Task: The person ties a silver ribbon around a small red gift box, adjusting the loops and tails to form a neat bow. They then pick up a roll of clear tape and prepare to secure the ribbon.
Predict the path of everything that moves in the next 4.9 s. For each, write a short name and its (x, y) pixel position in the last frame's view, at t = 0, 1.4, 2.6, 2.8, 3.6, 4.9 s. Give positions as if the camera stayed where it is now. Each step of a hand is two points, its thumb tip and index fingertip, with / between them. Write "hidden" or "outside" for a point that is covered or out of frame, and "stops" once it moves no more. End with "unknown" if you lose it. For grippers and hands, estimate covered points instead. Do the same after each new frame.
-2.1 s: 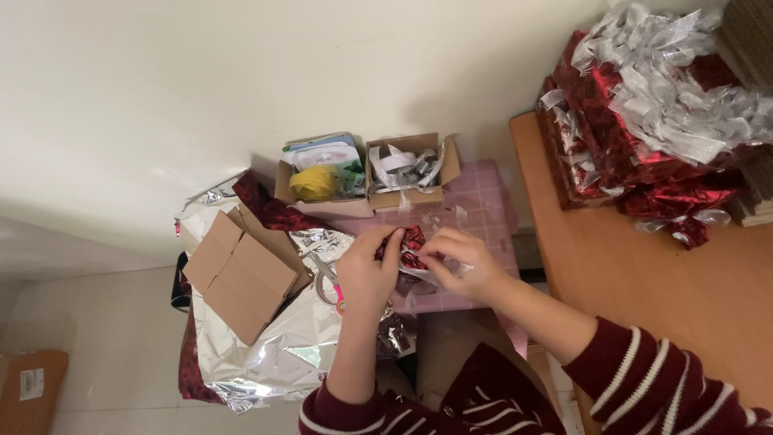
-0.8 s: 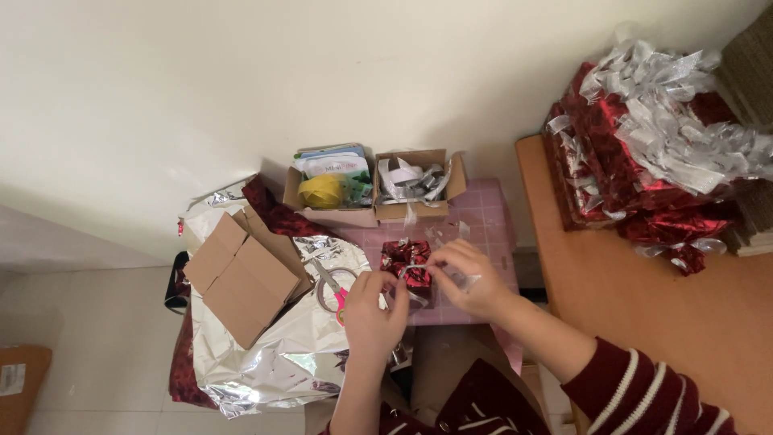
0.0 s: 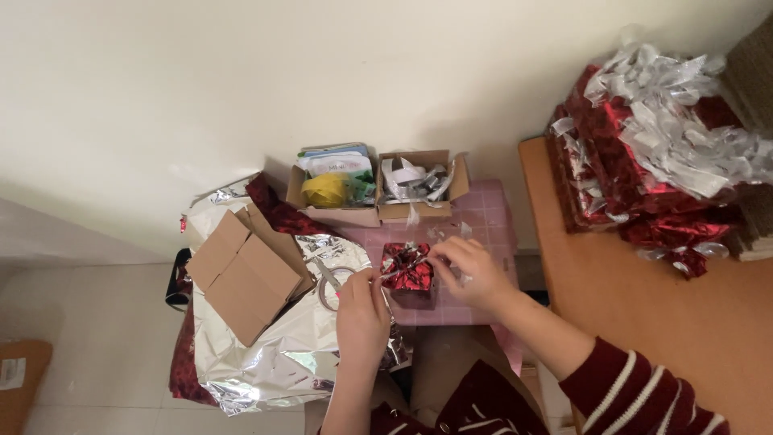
silver bow ribbon: (408, 267) (417, 272) (427, 269) (424, 273) (426, 272) (410, 255)
left hand: (376, 285)/(378, 277) (407, 298)/(417, 292) (404, 279)/(414, 272) (403, 280)/(413, 273) (401, 280)/(414, 272) (398, 267)/(399, 260)
right hand: (430, 264)/(428, 264) (430, 260)/(427, 257) (503, 210)/(450, 278) (447, 272)/(442, 285) (445, 298)/(444, 280) (420, 258)/(418, 248)

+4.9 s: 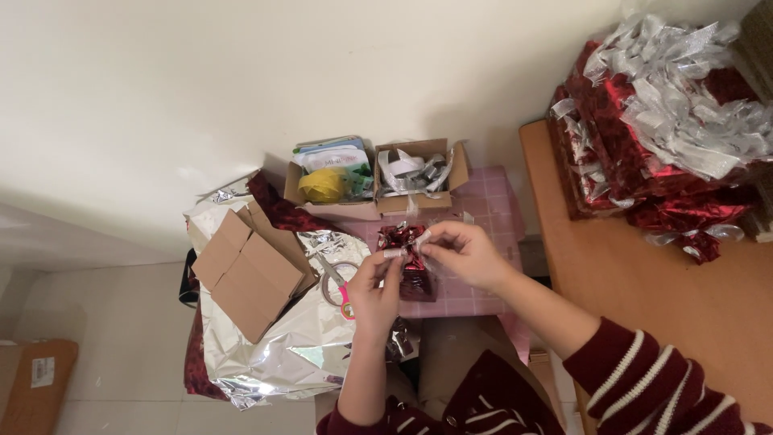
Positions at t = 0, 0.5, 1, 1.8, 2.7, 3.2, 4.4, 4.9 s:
silver bow ribbon: (409, 247) (413, 250) (415, 251) (418, 254) (426, 257) (416, 264) (422, 262) (423, 268)
left hand: (399, 259)/(399, 252) (408, 261)/(414, 256) (402, 259)/(389, 271) (415, 259)/(421, 247) (409, 263)/(422, 259) (409, 263)/(419, 258) (420, 278)/(429, 275) (417, 281)/(428, 279)
right hand: (420, 249)/(418, 239) (427, 251)/(445, 230) (425, 250)/(419, 239) (423, 253)/(418, 253) (425, 254)/(427, 262) (430, 256)/(423, 267) (427, 256)/(423, 256) (431, 267)/(430, 263)

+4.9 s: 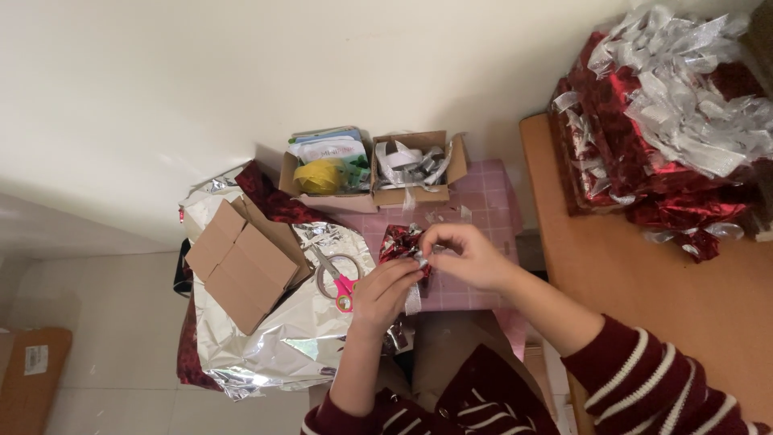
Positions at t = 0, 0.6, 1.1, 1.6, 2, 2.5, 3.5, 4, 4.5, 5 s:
silver bow ribbon: (419, 261) (413, 250) (408, 247) (409, 243) (407, 240) (416, 238) (405, 251) stops
left hand: (412, 274)/(423, 272) (401, 268)/(405, 270) (390, 266)/(396, 269) (397, 261)/(379, 244) (417, 281)/(409, 266) (412, 246)/(413, 233) (399, 257)/(380, 243) (408, 272)/(390, 278) (405, 276)/(386, 274) (400, 257)/(383, 254)
right hand: (427, 260)/(426, 256) (434, 233)/(452, 230) (441, 224)/(454, 223) (437, 227)/(442, 225) (408, 253)/(418, 242) (419, 241)/(420, 243) (419, 253)/(428, 223) (409, 255)/(422, 238) (414, 249)/(425, 238) (411, 247)/(414, 222)

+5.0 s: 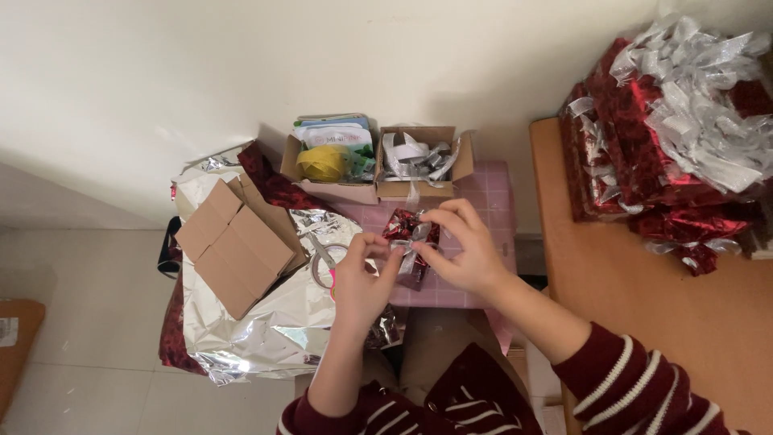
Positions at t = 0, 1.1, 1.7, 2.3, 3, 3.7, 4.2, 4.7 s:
red foil-wrapped gift box: (411, 248) (411, 248) (411, 248) (405, 239) (405, 235) (407, 232) (411, 239) (414, 234)
silver bow ribbon: (409, 245) (413, 230) (412, 230) (410, 235) (415, 237) (406, 239) (406, 242) (414, 238)
left hand: (403, 252)/(386, 247) (389, 221)/(373, 241) (384, 222)/(367, 237) (410, 241)/(381, 225) (424, 247)/(390, 222) (401, 241)/(379, 244) (390, 230)/(379, 242) (420, 245)/(377, 226)
right hand: (416, 242)/(422, 217) (440, 222)/(461, 238) (441, 222)/(460, 235) (426, 243)/(433, 243) (430, 247)/(434, 237) (419, 241)/(417, 240) (419, 244)/(421, 241) (424, 243)/(425, 223)

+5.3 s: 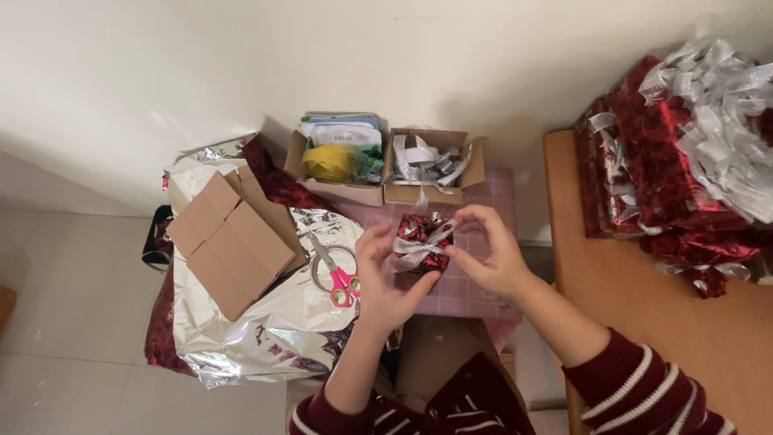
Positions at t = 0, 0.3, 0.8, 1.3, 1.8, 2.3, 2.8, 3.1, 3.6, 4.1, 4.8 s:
red foil-wrapped gift box: (423, 245) (420, 249) (420, 249) (421, 252) (419, 280) (421, 282) (422, 279) (426, 277) stops
silver bow ribbon: (424, 248) (421, 254) (421, 254) (421, 255) (406, 227) (403, 225) (405, 221) (409, 219) (420, 207) (412, 214) (412, 214)
short silver ribbon scrap: hidden hidden hidden hidden hidden hidden hidden hidden hidden (450, 184) (423, 204)
left hand: (438, 272)/(390, 242) (407, 274)/(371, 253) (401, 284)/(376, 259) (413, 277)/(395, 251) (406, 274)/(392, 268) (405, 272)/(390, 269) (403, 263)/(388, 264) (408, 262)/(385, 255) (426, 220)/(412, 204) (423, 205)/(417, 205) (422, 214)/(414, 193)
right hand: (448, 248)/(459, 211) (459, 232)/(462, 205) (474, 232)/(471, 210) (428, 296)/(432, 224) (409, 261)/(422, 243) (413, 256)/(427, 259) (411, 251)/(432, 257) (415, 247)/(435, 252) (443, 205)/(453, 205) (458, 191)/(458, 189) (444, 206)/(446, 209)

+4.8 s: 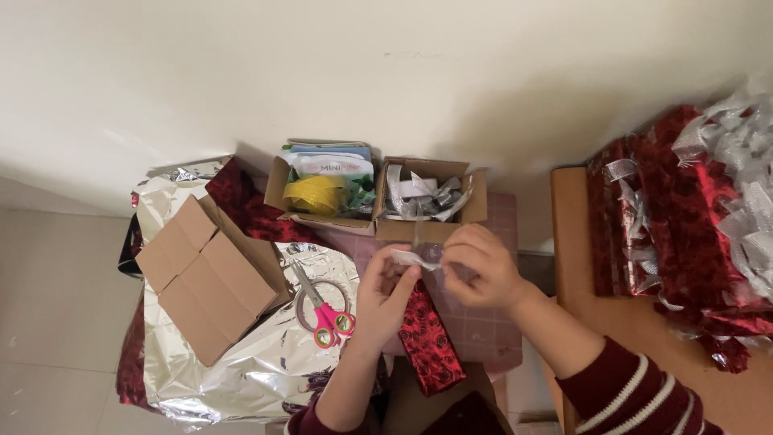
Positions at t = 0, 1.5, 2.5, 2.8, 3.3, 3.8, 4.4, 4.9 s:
short silver ribbon scrap: (417, 260) (421, 287) (424, 352) (424, 359) (430, 358) (428, 351) (432, 344) (430, 340)
left hand: (415, 269)/(407, 244) (412, 308)/(409, 295) (420, 366)/(427, 366) (418, 371)/(422, 369) (424, 373)/(429, 370) (427, 369)/(431, 364) (426, 361)/(431, 358) (428, 360)/(428, 358)
right hand: (440, 265)/(443, 268) (418, 294)/(413, 275) (424, 378)/(423, 371) (430, 379)/(428, 381) (437, 369)/(433, 371) (430, 369)/(430, 358) (437, 348)/(428, 349) (445, 346)/(434, 349)

